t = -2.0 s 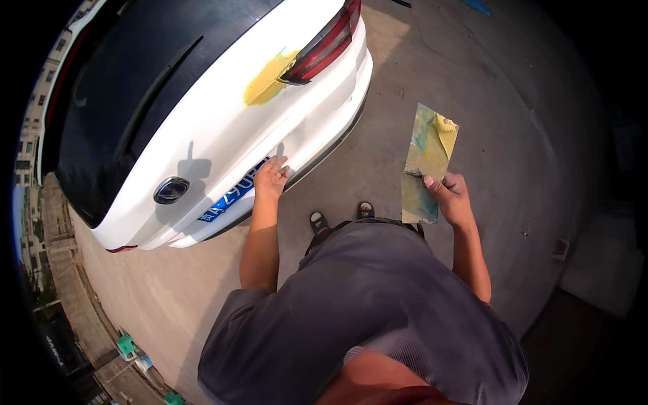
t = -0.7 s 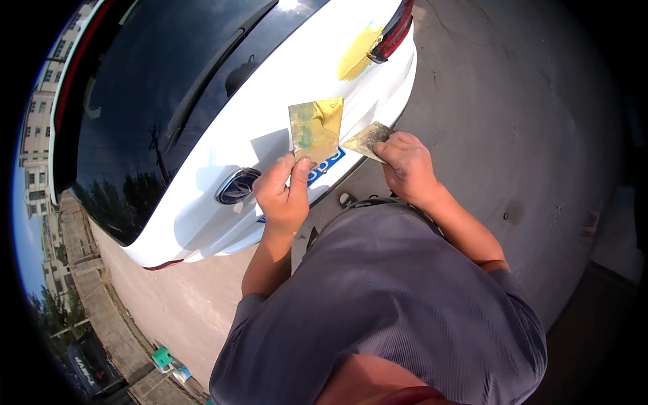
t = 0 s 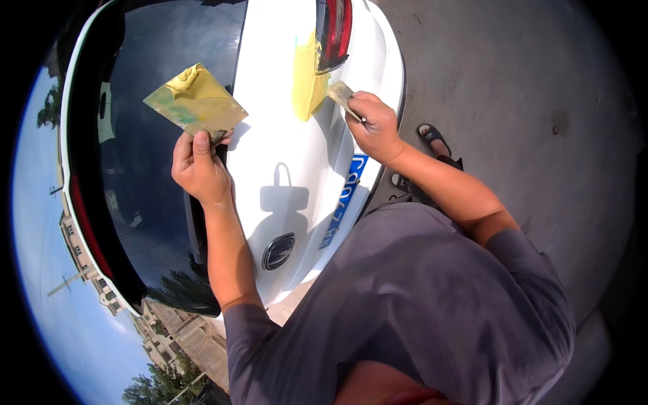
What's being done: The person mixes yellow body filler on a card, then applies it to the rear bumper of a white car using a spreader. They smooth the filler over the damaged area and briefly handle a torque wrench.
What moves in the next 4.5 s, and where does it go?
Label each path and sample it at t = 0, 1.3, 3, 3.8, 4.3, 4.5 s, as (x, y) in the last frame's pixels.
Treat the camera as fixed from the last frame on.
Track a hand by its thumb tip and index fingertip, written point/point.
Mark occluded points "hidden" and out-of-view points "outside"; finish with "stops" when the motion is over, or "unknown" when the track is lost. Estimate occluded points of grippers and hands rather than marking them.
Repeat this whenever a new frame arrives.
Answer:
metal mixing card with yellow filler: (195, 104) (204, 102) (213, 101) (265, 122) (233, 116) (233, 118)
green-stained filler spreader: (344, 99) (334, 101) (340, 131) (318, 132) (331, 96) (329, 93)
left hand: (199, 132)/(206, 124) (208, 130)/(216, 124) (217, 134)/(220, 122) (263, 156)/(258, 152) (234, 148)/(236, 138) (235, 149)/(239, 138)
right hand: (351, 111)/(350, 106) (340, 117)/(338, 113) (349, 142)/(348, 139) (337, 153)/(330, 148) (338, 108)/(336, 109) (337, 106)/(334, 106)

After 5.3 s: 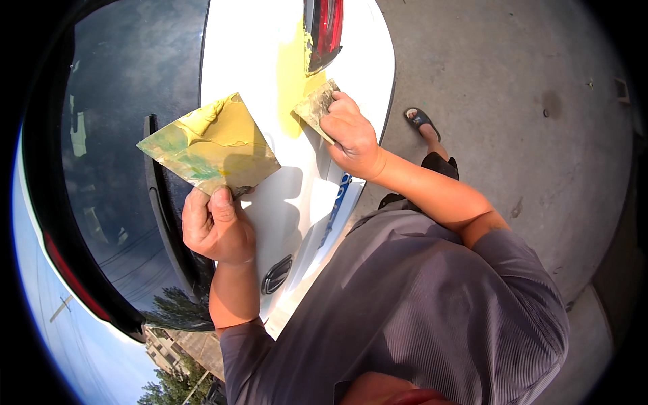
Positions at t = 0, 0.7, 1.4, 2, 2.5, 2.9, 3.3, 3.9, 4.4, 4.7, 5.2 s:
metal mixing card with yellow filler: (211, 145) (216, 144) (232, 148) (245, 144) (245, 148) (238, 147) (299, 148) (286, 142) (203, 139) (208, 138) (213, 134)
green-stained filler spreader: (318, 109) (324, 126) (351, 122) (356, 117) (344, 106) (328, 124) (390, 123) (326, 152) (348, 93) (307, 74) (311, 88)
left hand: (217, 192)/(215, 172) (222, 192)/(220, 172) (229, 185)/(233, 170) (227, 181)/(242, 164) (230, 187)/(242, 166) (225, 183)/(236, 164) (266, 180)/(276, 171) (276, 186)/(272, 178) (202, 184)/(206, 156) (204, 183)/(215, 158) (215, 179)/(221, 162)
right hand: (329, 132)/(320, 127) (336, 142)/(329, 140) (353, 137)/(351, 134) (361, 112)/(354, 102) (339, 95)/(334, 93) (325, 136)/(322, 138) (425, 126)/(384, 106) (343, 171)/(335, 172) (352, 99)/(348, 86) (329, 86)/(333, 84) (331, 106)/(332, 103)

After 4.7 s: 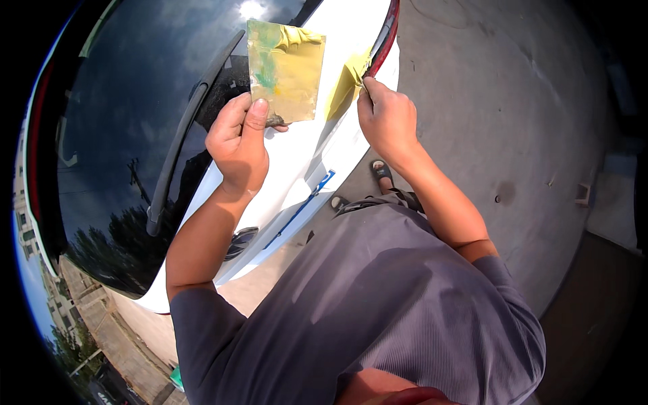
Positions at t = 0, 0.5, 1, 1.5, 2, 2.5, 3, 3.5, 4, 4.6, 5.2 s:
metal mixing card with yellow filler: (285, 72) (290, 72) (292, 75) (288, 80) (287, 76) (345, 100) (362, 155) (402, 155) (447, 177) (423, 112) (398, 145)
green-stained filler spreader: (355, 79) (351, 91) (352, 88) (324, 136) (320, 137) (440, 88) (394, 129) (438, 135) (430, 147) (451, 119) (418, 162)
white car tailgate: (238, 187) (238, 187) (238, 187) (238, 187) (238, 187) (238, 187) (238, 187) (238, 187) (238, 187) (238, 187) (214, 184)
left hand: (261, 100)/(271, 92) (267, 104)/(274, 98) (268, 106)/(274, 99) (265, 105)/(274, 99) (264, 103)/(273, 95) (303, 119)/(311, 113) (349, 169)/(355, 170) (402, 171)/(405, 158) (457, 199)/(450, 191) (434, 132)/(429, 129) (274, 231)/(274, 205)
right hand: (366, 94)/(368, 95) (357, 110)/(360, 108) (358, 109)/(360, 106) (325, 151)/(323, 142) (324, 155)/(323, 146) (464, 100)/(433, 85) (400, 134)/(393, 136) (422, 121)/(404, 134) (427, 144)/(422, 149) (445, 111)/(432, 118) (417, 152)/(411, 151)

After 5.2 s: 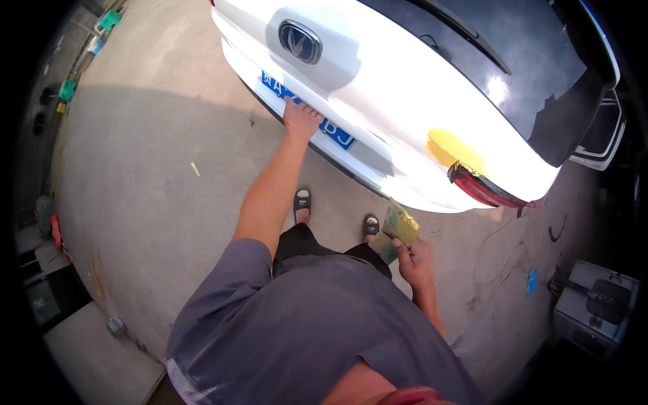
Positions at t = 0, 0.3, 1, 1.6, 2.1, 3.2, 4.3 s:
metal mixing card with yellow filler: (401, 223) (381, 246) (401, 299) (391, 281) (375, 253) (372, 113) (364, 69)
green-stained filler spreader: (385, 246) (362, 262) (376, 300) (368, 280) (355, 269) (385, 120) (372, 67)
white car tailgate: (349, 35) (347, 33) (368, 33) (405, 14) (619, 237) stops
left hand: (287, 97)/(313, 98) (279, 92)/(307, 90) (260, 79)/(285, 82) (268, 42)/(280, 36) (356, 247)/(364, 243) (359, 119)/(359, 120) (365, 84)/(362, 90)
right hand: (396, 244)/(395, 237) (374, 263)/(375, 258) (386, 298)/(384, 298) (375, 277)/(370, 273) (359, 256)/(356, 246) (387, 140)/(388, 142) (397, 120)/(395, 125)

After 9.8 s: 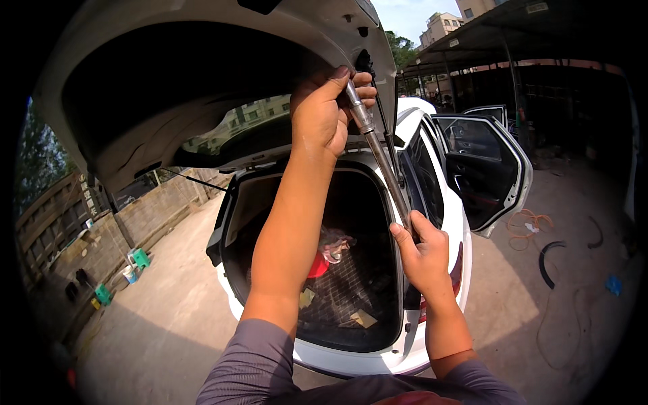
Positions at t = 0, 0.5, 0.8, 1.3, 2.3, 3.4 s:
long metal socket wrench: (381, 160) (383, 171) (368, 284) (357, 345) (367, 356) (367, 365)
left hand: (339, 70)/(349, 74) (355, 90)/(374, 99) (343, 254)/(348, 256) (351, 335)/(352, 339) (349, 330)/(349, 336) (330, 342)/(333, 340)
right hand: (396, 227)/(406, 230) (396, 229)/(396, 227) (376, 289)/(375, 291) (359, 335)/(364, 339) (364, 351)/(366, 355) (386, 369)/(377, 372)

